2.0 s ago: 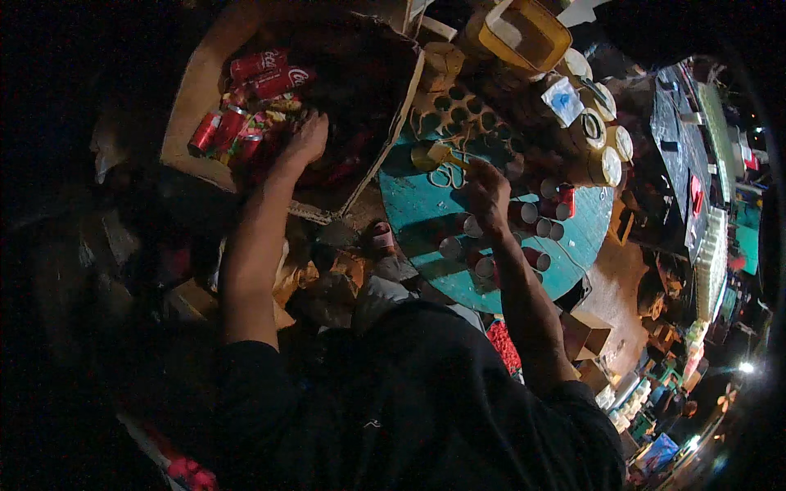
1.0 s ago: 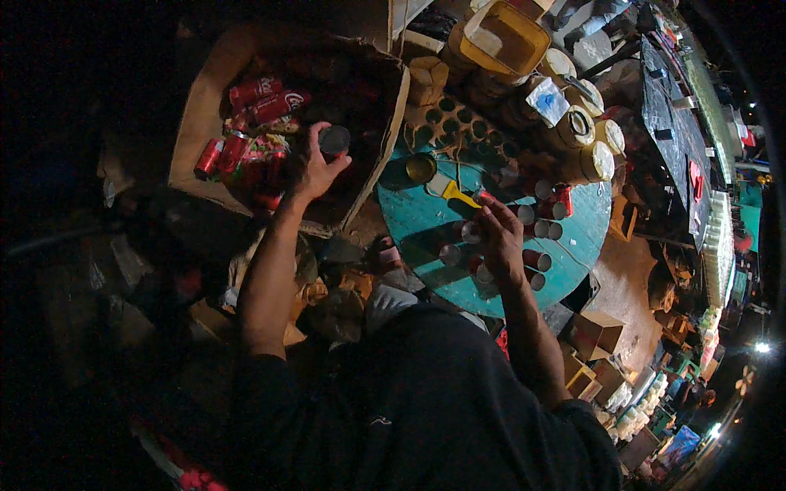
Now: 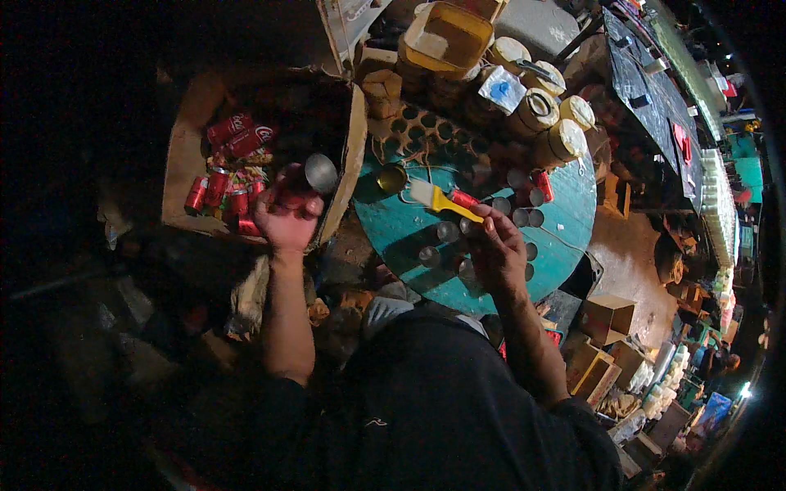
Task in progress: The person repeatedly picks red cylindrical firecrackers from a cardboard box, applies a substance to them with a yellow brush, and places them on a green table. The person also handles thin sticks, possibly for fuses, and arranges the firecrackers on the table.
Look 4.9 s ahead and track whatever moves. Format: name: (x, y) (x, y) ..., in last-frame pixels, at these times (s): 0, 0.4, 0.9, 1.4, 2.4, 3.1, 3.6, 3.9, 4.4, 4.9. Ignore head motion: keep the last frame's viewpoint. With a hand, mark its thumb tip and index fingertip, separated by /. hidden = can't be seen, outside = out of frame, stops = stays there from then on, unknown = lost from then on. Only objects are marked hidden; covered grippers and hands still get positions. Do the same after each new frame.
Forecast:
yellow brush: (442, 201) (461, 233) (518, 259) (534, 260) (510, 242) (515, 237) (546, 241) (553, 241) (565, 248) (582, 243)
red open-top can: (307, 180) (399, 214) (474, 230) (522, 235) (483, 220) (505, 217) (532, 217) (537, 218) (539, 207) hidden
left hand: (268, 190)/(289, 169) (362, 202)/(391, 185) (463, 203)/(469, 203) (531, 243)/(518, 218) (490, 219)/(483, 199) (510, 208)/(507, 193) (539, 222)/(517, 191) (548, 222)/(537, 203) (559, 214)/(546, 198) (542, 218)/(542, 207)
right hand: (489, 217)/(475, 207) (517, 242)/(501, 237) (517, 273)/(523, 259) (532, 288)/(537, 258) (513, 268)/(518, 241) (516, 260)/(523, 241) (549, 250)/(549, 252) (553, 258)/(553, 250) (577, 270)/(572, 272) (590, 264)/(582, 266)

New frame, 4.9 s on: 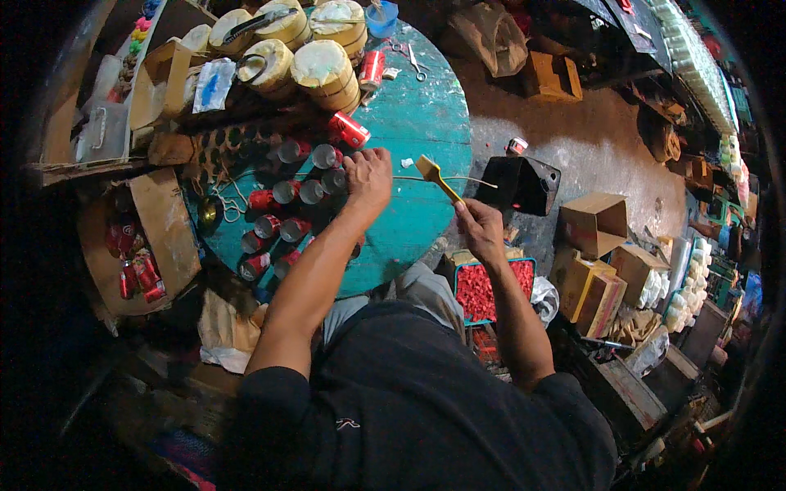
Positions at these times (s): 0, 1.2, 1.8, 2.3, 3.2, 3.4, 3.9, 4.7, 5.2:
yellow brush: (438, 179) (427, 205) (403, 189) (354, 227) (328, 240) (329, 239) (333, 236) (322, 218) (317, 218)
red open-top can: (372, 69) (404, 176) (333, 186) (329, 219) (297, 236) (301, 224) (298, 219) (285, 211) (296, 207)
left hand: (379, 167)/(374, 152) (383, 187)/(388, 151) (296, 167)/(323, 160) (299, 195)/(326, 188) (268, 214)/(270, 196) (280, 224)/(281, 195) (283, 224)/(280, 200) (264, 205)/(267, 191) (268, 199)/(281, 189)
right hand: (459, 205)/(453, 208) (414, 218)/(414, 208) (433, 234)/(425, 208) (408, 258)/(391, 230) (335, 250)/(331, 229) (360, 244)/(330, 233) (350, 252)/(330, 236) (340, 238)/(342, 235) (344, 234)/(318, 221)

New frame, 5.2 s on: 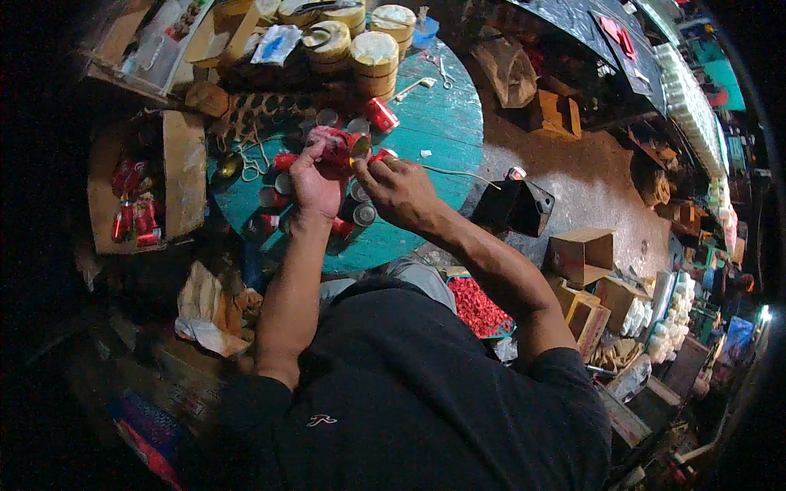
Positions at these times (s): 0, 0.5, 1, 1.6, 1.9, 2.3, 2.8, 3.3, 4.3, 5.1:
yellow brush: (355, 160) (359, 154) (403, 177) (475, 185) (483, 194) (438, 165) (400, 152) (378, 145) (451, 188) (239, 159)
red open-top can: (338, 147) (325, 141) (378, 143) (399, 141) stops
red open-top can: (381, 115) (381, 115) (381, 115) (372, 106) (368, 102) (382, 113) (346, 135) (354, 143) hidden hidden
left hand: (315, 134)/(327, 131) (309, 130)/(315, 127) (387, 136)/(374, 127) (391, 120)/(389, 118) (388, 121)/(394, 119) (375, 103)/(374, 91) (328, 112)/(346, 117) (333, 122)/(351, 124) (381, 128)/(385, 108) (172, 203)/(167, 187)
right hand: (374, 181)/(357, 160) (383, 192)/(373, 164) (419, 186)/(406, 194) (478, 210)/(467, 207) (467, 207)/(464, 200) (395, 176)/(393, 147) (405, 191)/(406, 164) (401, 179)/(393, 145) (468, 206)/(461, 207) (252, 159)/(254, 152)

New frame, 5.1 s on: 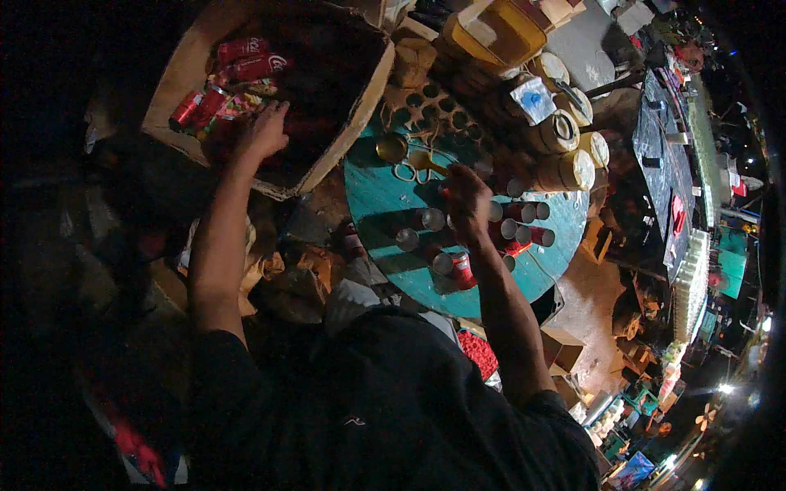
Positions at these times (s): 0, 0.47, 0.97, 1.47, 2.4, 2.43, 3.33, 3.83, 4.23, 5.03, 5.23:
yellow brush: (430, 164) (401, 153) (403, 153) (406, 153) (346, 156) (330, 160) (378, 164) (418, 183) (455, 218) (540, 254) (560, 265)
red cola can: hidden (292, 113) (280, 112) (310, 45) stops
red open-top can: hidden hidden hidden hidden (273, 146) (277, 148) (344, 143) (391, 153) (436, 183) (527, 224) (546, 228)
left hand: (281, 132)/(284, 108) (281, 140)/(271, 112) (286, 126)/(293, 120) (282, 150)/(287, 128) (245, 150)/(270, 132) (249, 150)/(273, 133) (318, 133)/(323, 108) (382, 153)/(378, 122) (418, 159)/(426, 146) (532, 208)/(528, 200) (554, 211)/(551, 205)
right hand: (450, 180)/(450, 172) (408, 159)/(409, 160) (414, 164)/(416, 161) (422, 165)/(421, 158) (390, 188)/(391, 170) (382, 193)/(383, 171) (383, 173)/(387, 169) (426, 212)/(433, 186) (463, 250)/(469, 225) (542, 277)/(544, 266) (555, 294)/(564, 287)

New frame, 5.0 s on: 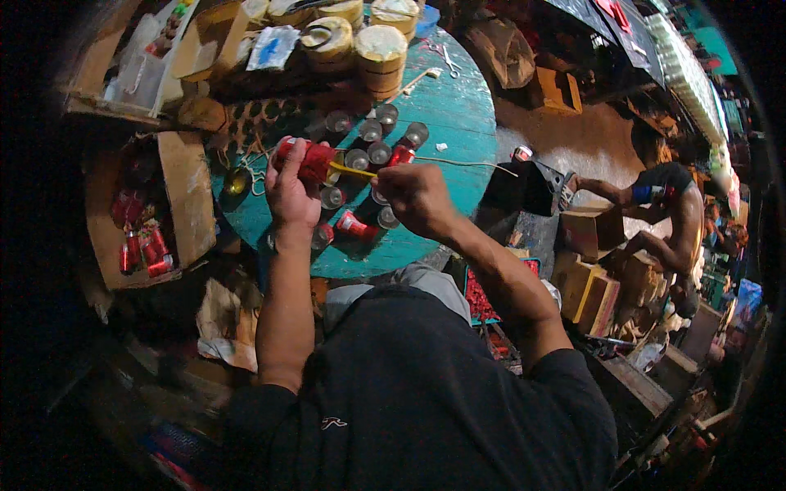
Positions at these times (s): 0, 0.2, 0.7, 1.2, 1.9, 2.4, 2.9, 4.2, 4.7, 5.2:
yellow brush: (351, 171) (404, 158) (493, 178) (450, 148) (248, 191) (255, 199) (241, 205) (238, 209) (235, 214) (171, 242)
red open-top can: (305, 160) (361, 136) (388, 120) (409, 109) stops
left hand: (293, 143)/(297, 138) (357, 113)/(356, 109) (417, 115)/(414, 108) (201, 186)/(191, 174) (181, 217)/(182, 210) (173, 234)/(169, 222) (175, 233)/(168, 223) (163, 227)/(160, 231) (164, 242)/(167, 231) (156, 237)/(164, 226)
right hand: (377, 190)/(376, 176) (433, 191)/(433, 177) (510, 210)/(504, 208) (472, 178)/(463, 180) (272, 209)/(274, 211) (276, 219)/(279, 222) (263, 220)/(266, 225) (259, 223)/(264, 230) (257, 230)/(259, 235) (215, 253)/(186, 243)

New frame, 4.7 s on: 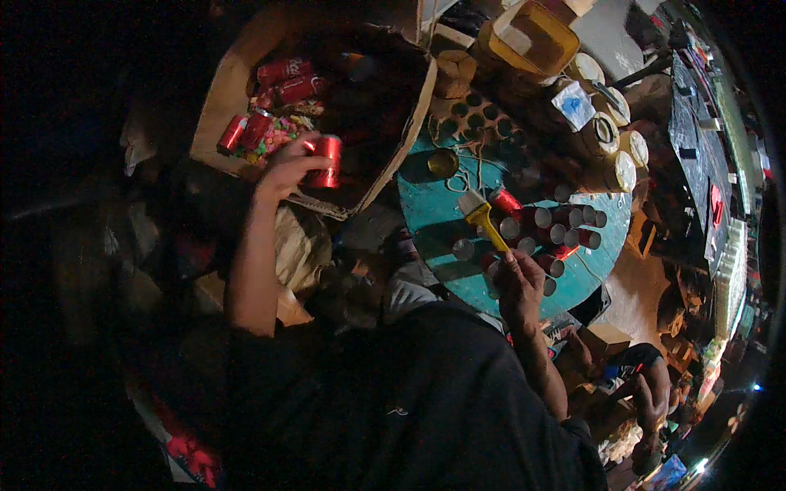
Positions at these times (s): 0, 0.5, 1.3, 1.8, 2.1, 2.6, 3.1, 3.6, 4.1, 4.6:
yellow brush: (481, 217) (443, 211) (501, 227) (530, 233) (533, 233) (558, 232) (556, 244) (566, 221) (568, 230) (585, 247)
red open-top can: (323, 162) (405, 175) (488, 208) (508, 200) (515, 195) (505, 188) (525, 199) (528, 184) (538, 196) (523, 208)
left hand: (329, 162)/(329, 149) (379, 169)/(396, 164) (488, 193)/(487, 154) (515, 196)/(499, 154) (501, 186)/(507, 166) (511, 180)/(510, 170) (522, 183)/(526, 176) (530, 182)/(527, 165) (539, 191)/(537, 177) (521, 179)/(528, 191)
right hand: (507, 254)/(497, 255) (491, 262)/(493, 240) (513, 229)/(501, 235) (531, 251)/(535, 242) (545, 260)/(545, 252) (554, 275)/(567, 258) (560, 288)/(559, 265) (563, 259)/(573, 237) (563, 268)/(579, 245) (582, 280)/(597, 264)

